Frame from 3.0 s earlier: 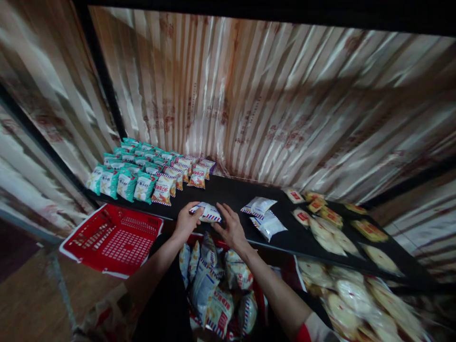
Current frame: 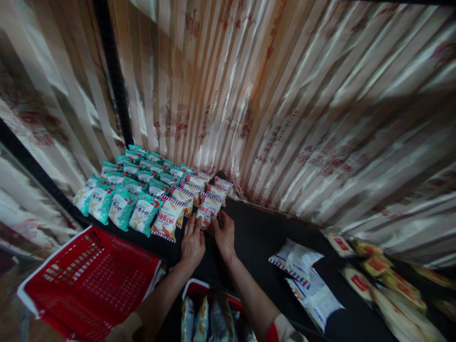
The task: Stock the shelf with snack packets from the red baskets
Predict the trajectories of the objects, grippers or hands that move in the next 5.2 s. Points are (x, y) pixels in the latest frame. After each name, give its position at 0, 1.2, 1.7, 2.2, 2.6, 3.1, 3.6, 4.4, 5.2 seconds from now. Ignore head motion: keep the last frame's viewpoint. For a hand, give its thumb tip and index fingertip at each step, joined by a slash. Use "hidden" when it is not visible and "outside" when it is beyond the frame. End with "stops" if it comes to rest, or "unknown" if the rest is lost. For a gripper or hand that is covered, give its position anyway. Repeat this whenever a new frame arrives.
white snack packet with red lettering and striped edges: hidden hidden (224, 336) outside outside (214, 316) (211, 297) (201, 277) (202, 237)
left hand: (199, 232)/(201, 216) (208, 259)/(215, 247) outside outside outside (189, 335)/(195, 326) (184, 294)/(186, 288) unknown

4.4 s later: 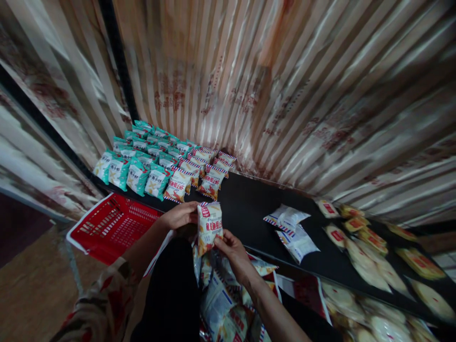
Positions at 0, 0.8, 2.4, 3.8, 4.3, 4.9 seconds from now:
white snack packet with red lettering and striped edges: (209, 226) (209, 201) (209, 188) (203, 193) stops
right hand: (215, 239)/(213, 235) (212, 210)/(216, 206) (211, 197)/(220, 188) (232, 258)/(229, 247) (230, 301)/(228, 297) (241, 319)/(237, 308)

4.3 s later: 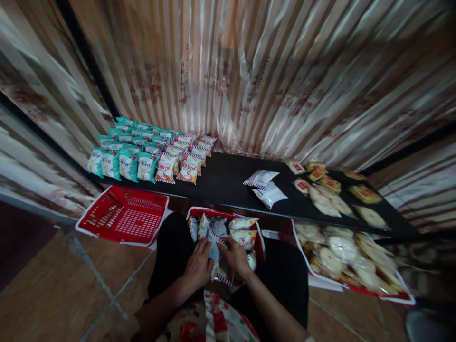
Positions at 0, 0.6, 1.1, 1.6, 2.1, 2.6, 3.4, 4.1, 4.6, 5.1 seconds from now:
white snack packet with red lettering and striped edges: (217, 241) (213, 236) (203, 220) (194, 222) (183, 224) (195, 193) (189, 172) (190, 172) (194, 169) (192, 169)
left hand: (212, 261)/(214, 244) (202, 234)/(208, 234) (190, 226)/(193, 220) (184, 221)/(187, 213) (182, 217)/(188, 207) (174, 184)/(178, 182) (182, 189)/(178, 176) (192, 182)/(182, 170) (194, 179)/(186, 167) (192, 179)/(187, 167)
right hand: (221, 243)/(220, 242) (223, 241)/(220, 237) (208, 247)/(197, 241) (206, 229)/(200, 214) (195, 231)/(191, 209) (195, 200)/(199, 195) (188, 179)/(195, 174) (209, 162)/(210, 160) (208, 157)/(205, 154) (205, 159)/(204, 158)

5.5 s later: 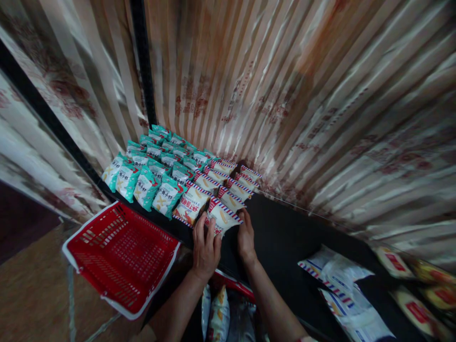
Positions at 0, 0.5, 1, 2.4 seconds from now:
left hand: (218, 235)/(213, 219) (217, 233)/(215, 217) (218, 233)/(219, 219) (217, 234)/(224, 222)
right hand: (242, 214)/(238, 208) (234, 212)/(237, 202) (235, 211)/(242, 203) (250, 196)/(248, 188)

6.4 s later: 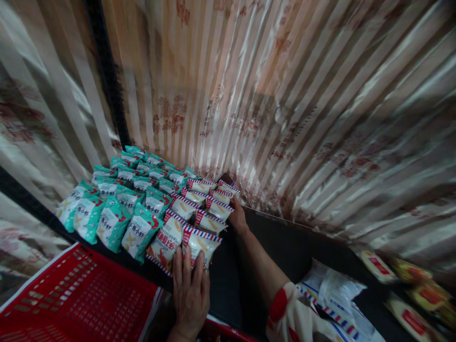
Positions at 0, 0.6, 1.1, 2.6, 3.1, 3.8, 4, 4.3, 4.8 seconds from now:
white snack packet with red lettering and striped edges: (199, 249) (199, 248) (197, 250) (196, 258) stops
white snack packet with red lettering and striped edges: hidden hidden outside outside outside outside outside (293, 326) (269, 248)
left hand: (199, 269)/(202, 252) (198, 275)/(201, 257) (202, 285)/(205, 266) outside outside outside (282, 327)/(280, 306) (259, 300)/(249, 266) (246, 262)/(243, 243)

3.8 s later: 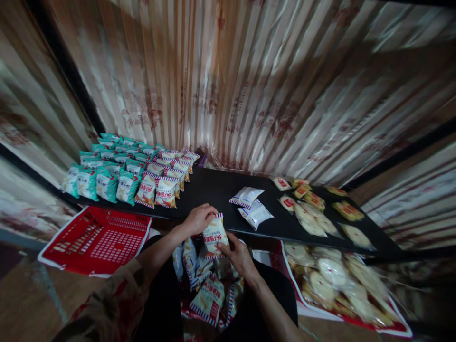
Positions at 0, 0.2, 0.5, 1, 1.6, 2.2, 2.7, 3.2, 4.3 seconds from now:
white snack packet with red lettering and striped edges: (214, 235) (213, 221) (211, 201) (209, 178) (208, 164) (204, 162) (204, 163) (203, 167) (203, 167)
left hand: (212, 215)/(217, 216) (207, 203)/(209, 198) (202, 201)/(198, 189) (200, 191)/(199, 182) (203, 181)/(203, 173) (202, 180)/(203, 171) (202, 183)/(205, 177) (200, 222)/(207, 217) (200, 271)/(205, 266)
right hand: (219, 243)/(218, 233) (217, 227)/(216, 224) (214, 205)/(214, 206) (211, 181)/(211, 184) (210, 168)/(212, 168) (208, 167)/(211, 165) (210, 175)/(212, 171) (209, 215)/(203, 210) (216, 265)/(206, 259)

